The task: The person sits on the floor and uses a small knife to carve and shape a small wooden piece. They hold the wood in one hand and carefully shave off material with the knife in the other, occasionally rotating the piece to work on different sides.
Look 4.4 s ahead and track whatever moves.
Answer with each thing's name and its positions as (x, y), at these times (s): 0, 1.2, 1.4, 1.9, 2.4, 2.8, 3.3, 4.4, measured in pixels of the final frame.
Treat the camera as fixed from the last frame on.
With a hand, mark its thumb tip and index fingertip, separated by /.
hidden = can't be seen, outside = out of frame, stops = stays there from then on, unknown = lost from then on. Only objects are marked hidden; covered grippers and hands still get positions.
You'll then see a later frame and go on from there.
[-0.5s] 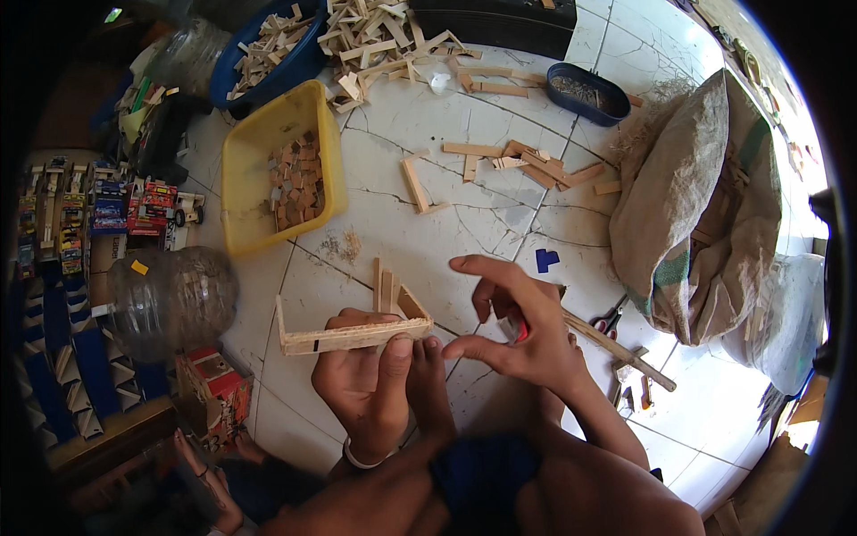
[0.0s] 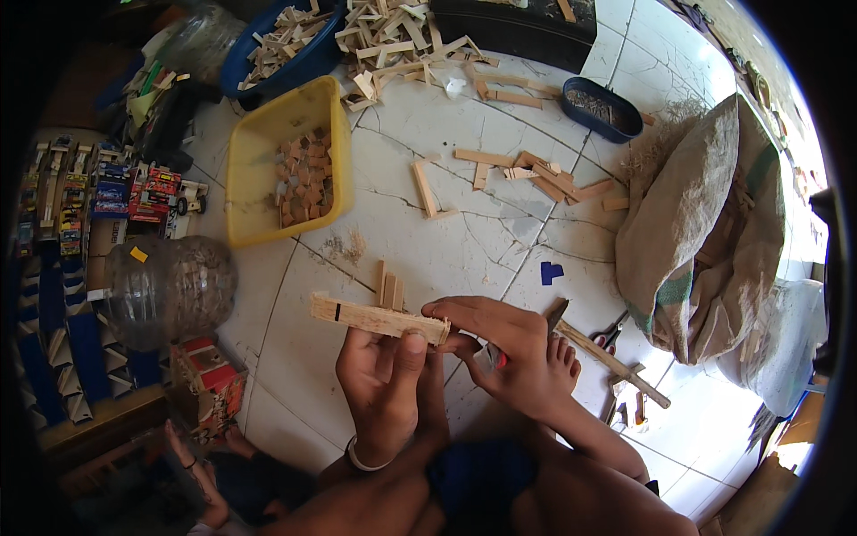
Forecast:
small wooden frame piece: (379, 319) (414, 278) (421, 266) (422, 266) (423, 268) (423, 266) stops
small red-handled knife: (497, 355) (476, 319) (478, 305) (470, 305) (469, 305) (470, 302) (473, 306) (470, 283)
left hand: (417, 338)/(407, 309) (428, 284)/(429, 289) (433, 267)/(432, 276) (434, 269)/(432, 278) (434, 270)/(433, 278) (434, 269)/(432, 279) (434, 268)/(433, 278) (433, 262)/(432, 270)
right hand: (464, 351)/(431, 306) (464, 333)/(484, 325) (477, 314)/(484, 310) (471, 320)/(480, 314) (470, 318)/(480, 312) (477, 318)/(481, 309) (474, 320)/(483, 314) (474, 296)/(481, 288)

